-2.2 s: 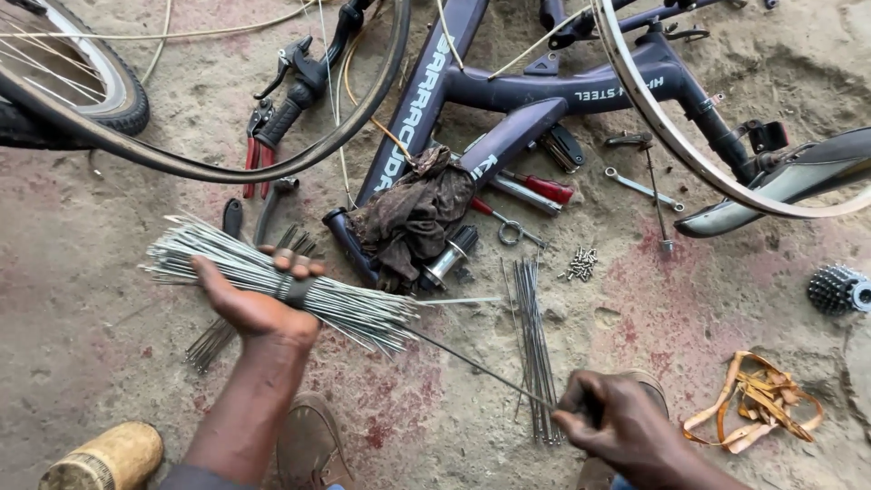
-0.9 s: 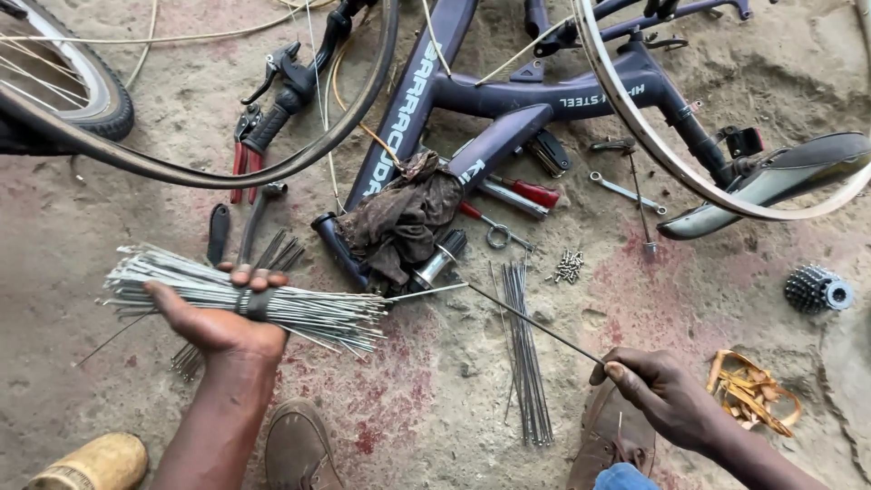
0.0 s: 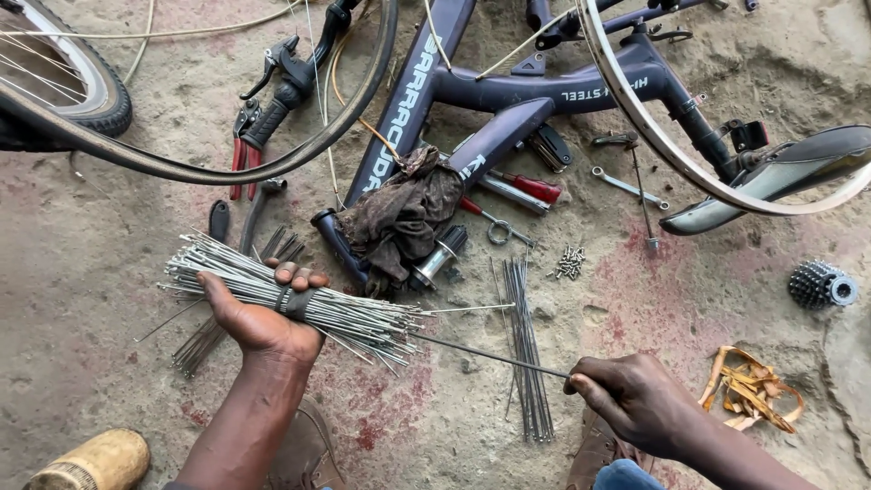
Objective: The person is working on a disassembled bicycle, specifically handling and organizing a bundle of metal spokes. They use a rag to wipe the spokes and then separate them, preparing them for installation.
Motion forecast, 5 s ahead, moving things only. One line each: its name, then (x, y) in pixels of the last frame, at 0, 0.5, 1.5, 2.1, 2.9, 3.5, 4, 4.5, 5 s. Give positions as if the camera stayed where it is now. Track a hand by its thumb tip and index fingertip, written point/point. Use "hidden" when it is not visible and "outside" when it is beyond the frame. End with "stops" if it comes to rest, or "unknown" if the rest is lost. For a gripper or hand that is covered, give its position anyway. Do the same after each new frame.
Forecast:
banded bundle of silver spokes: (294, 302) (301, 303) (312, 304) (318, 305) (301, 299) (310, 302) (312, 304) (319, 309) (440, 389)
long dark metal rod: (510, 361) (508, 364) (477, 363) (478, 361) (500, 359) (484, 362) (480, 358) (658, 305) (717, 302)
left hand: (193, 279)/(258, 263) (198, 277)/(266, 264) (204, 285)/(273, 268) (207, 289)/(275, 268) (196, 283)/(266, 264) (212, 283)/(276, 265) (202, 290)/(273, 269) (219, 275)/(292, 266) (404, 330)/(461, 340)
right hand: (576, 379)/(575, 400) (568, 381)/(571, 404) (523, 385)/(507, 390) (517, 385)/(499, 399) (543, 378)/(529, 390) (523, 380)/(509, 390) (519, 378)/(503, 392) (644, 300)/(641, 294) (576, 310)/(571, 303)

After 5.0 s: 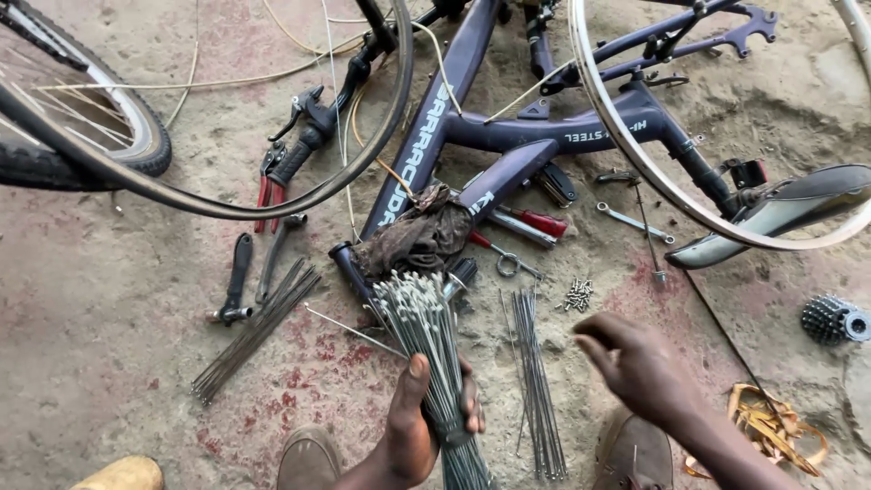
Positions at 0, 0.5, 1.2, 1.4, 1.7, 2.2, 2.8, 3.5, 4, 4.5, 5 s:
banded bundle of silver spokes: (448, 415) (466, 411) (477, 404) (482, 403) (471, 415) (398, 402) (282, 486) (331, 379) (343, 339) (334, 323) (183, 350)
left hand: (414, 357)/(469, 368) (473, 408)/(493, 408) (500, 397)/(494, 415) (503, 402)/(501, 414) (463, 364)/(495, 386) (369, 309)/(412, 324) (148, 385)/(268, 325) (245, 284)/(336, 321) (303, 294)/(371, 286) (287, 277)/(361, 269) (59, 283)/(178, 252)
right hand: (583, 339)/(578, 333) (531, 364)/(518, 361) (530, 367)/(535, 371) (530, 364)/(532, 364) (508, 375)/(505, 360) outside/(512, 474) outside outside outside outside outside

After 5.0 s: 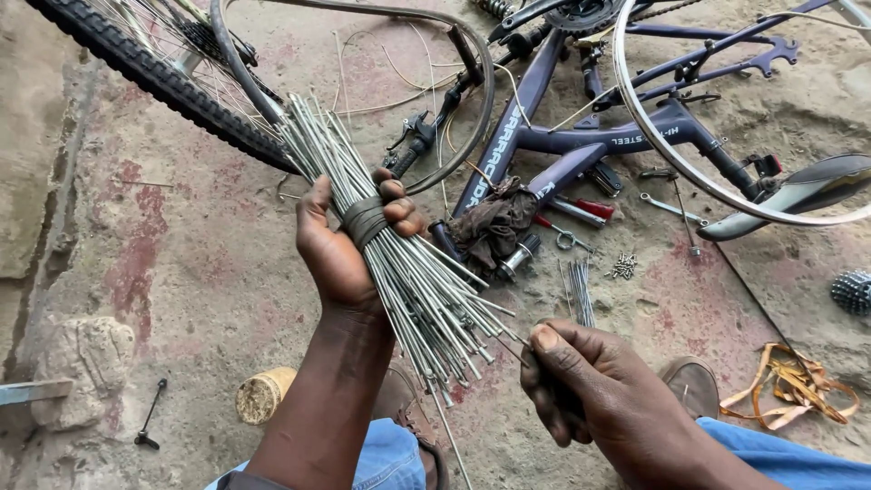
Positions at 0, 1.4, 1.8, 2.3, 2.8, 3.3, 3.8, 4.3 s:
banded bundle of silver spokes: (366, 222) (358, 224) (352, 224) (357, 227) (365, 230) (361, 228) (363, 227) (450, 255)
small metal spoke nipple: (532, 346) (530, 340) (527, 341) (524, 353) (515, 355) (523, 357) (523, 353) (520, 288)
left hand: (321, 182)/(374, 168) (299, 170)/(356, 161) (291, 173)/(352, 158) (295, 169)/(363, 157) (307, 167)/(375, 163) (303, 167)/(370, 161) (304, 163)/(371, 158) (449, 201)/(461, 208)
right hand: (539, 334)/(532, 381) (528, 359)/(535, 358) (531, 351)/(527, 373) (523, 368)/(522, 372) (518, 366)/(512, 364) (518, 373)/(529, 359) (520, 365)/(523, 355) (529, 298)/(520, 295)

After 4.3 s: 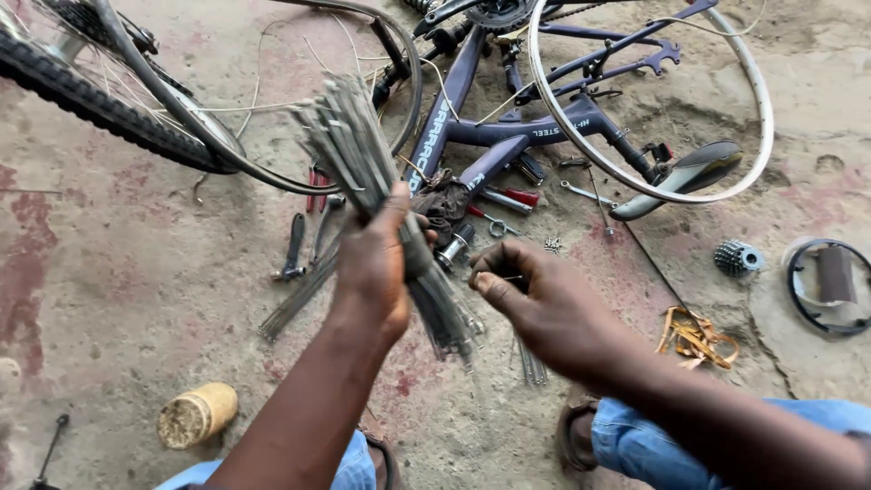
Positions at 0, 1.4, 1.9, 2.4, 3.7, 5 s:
banded bundle of silver spokes: (401, 245) (659, 287) (655, 289) (655, 289) hidden hidden
single silver spoke: hidden (507, 319) (508, 292) (505, 294) (394, 230) (385, 241)
small metal spoke nipple: (475, 276) hidden hidden hidden (564, 211) (536, 239)
left hand: (397, 189)/(411, 195) (508, 305)/(501, 312) (507, 289)/(507, 291) (498, 287)/(500, 286) (499, 235)/(506, 235) (480, 251)/(488, 244)
right hand: (484, 286)/(474, 283) (693, 265)/(688, 270) (650, 214)/(639, 210) (622, 247)/(598, 236) (576, 230)/(562, 223) (544, 241)/(532, 238)

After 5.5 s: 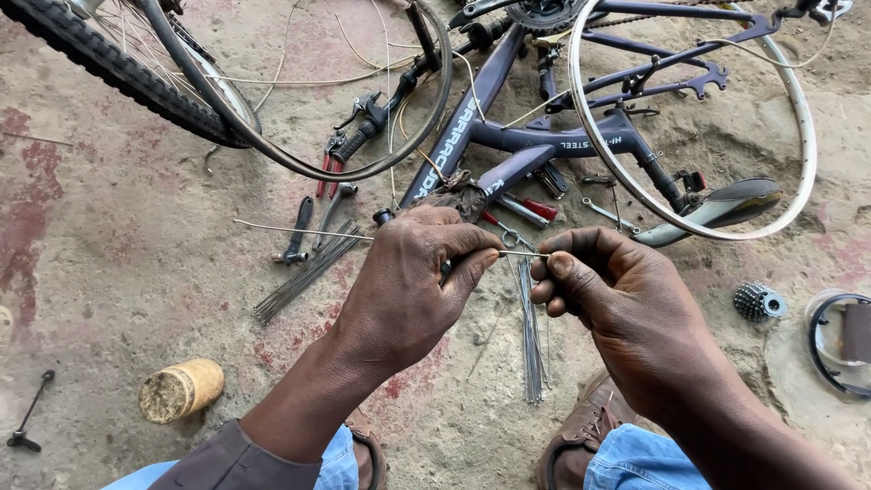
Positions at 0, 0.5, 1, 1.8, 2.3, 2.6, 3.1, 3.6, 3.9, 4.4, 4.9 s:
single silver spoke: (391, 241) (390, 243) (391, 238) (384, 235) (391, 237) (392, 244) (405, 260) (394, 275) (405, 265) (430, 282) (462, 256)
small metal spoke nipple: (547, 255) (546, 255) (553, 252) (548, 247) (551, 256) (553, 255) (555, 254) (560, 250) (571, 264) (598, 250) (577, 264)
left hand: (489, 260)/(498, 256) (494, 260)/(501, 258) (494, 256)/(499, 252) (489, 253)/(493, 247) (499, 262)/(506, 235) (495, 257)/(496, 256) (493, 261)/(488, 259) (468, 258)/(489, 252) (459, 230)/(469, 224) (466, 229)/(471, 225) (456, 227)/(466, 214)
right hand: (556, 262)/(545, 256) (551, 259)/(544, 266) (546, 268)/(541, 262) (556, 251)/(544, 279) (555, 250)/(546, 287) (553, 269)/(549, 262) (557, 269)/(551, 265) (568, 264)/(560, 263) (581, 274)/(591, 278) (606, 258)/(608, 249) (573, 264)/(577, 266)

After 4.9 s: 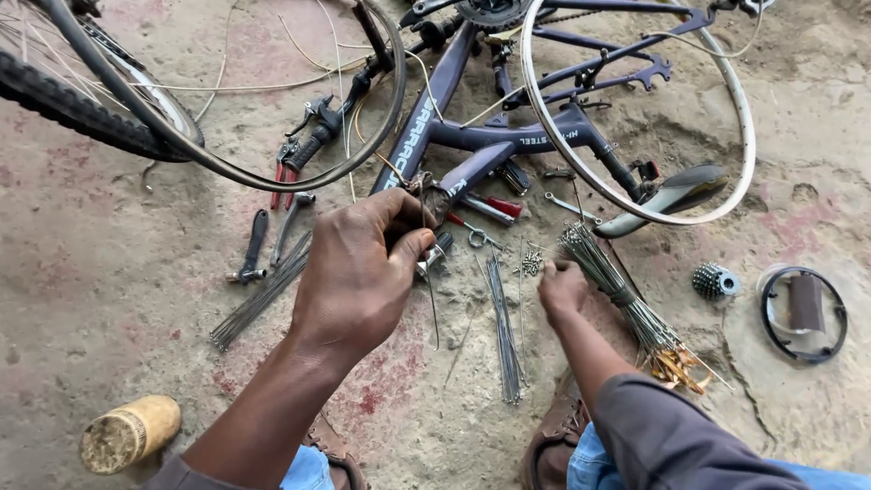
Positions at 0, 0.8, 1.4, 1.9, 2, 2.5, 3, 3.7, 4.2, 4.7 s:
single silver spoke: (429, 272) (369, 210) (362, 214) (373, 222) (374, 225) (375, 227) (391, 239) (504, 323) (510, 333) hidden
left hand: (421, 243)/(431, 229) (346, 175)/(370, 202) (336, 188)/(363, 205) (352, 169)/(380, 209) (354, 172)/(381, 216) (354, 173)/(385, 218) (380, 193)/(375, 212) (424, 244)/(387, 217) (424, 242)/(387, 220) (416, 241)/(383, 220)
right hand: (544, 264)/(548, 265) (395, 247)/(374, 255) (402, 253)/(383, 248) (397, 255)/(381, 250) (391, 256)/(374, 251) (390, 256)/(373, 250) (400, 260)/(381, 260) (501, 326)/(500, 324) (514, 328)/(509, 321) (495, 317)/(505, 312)

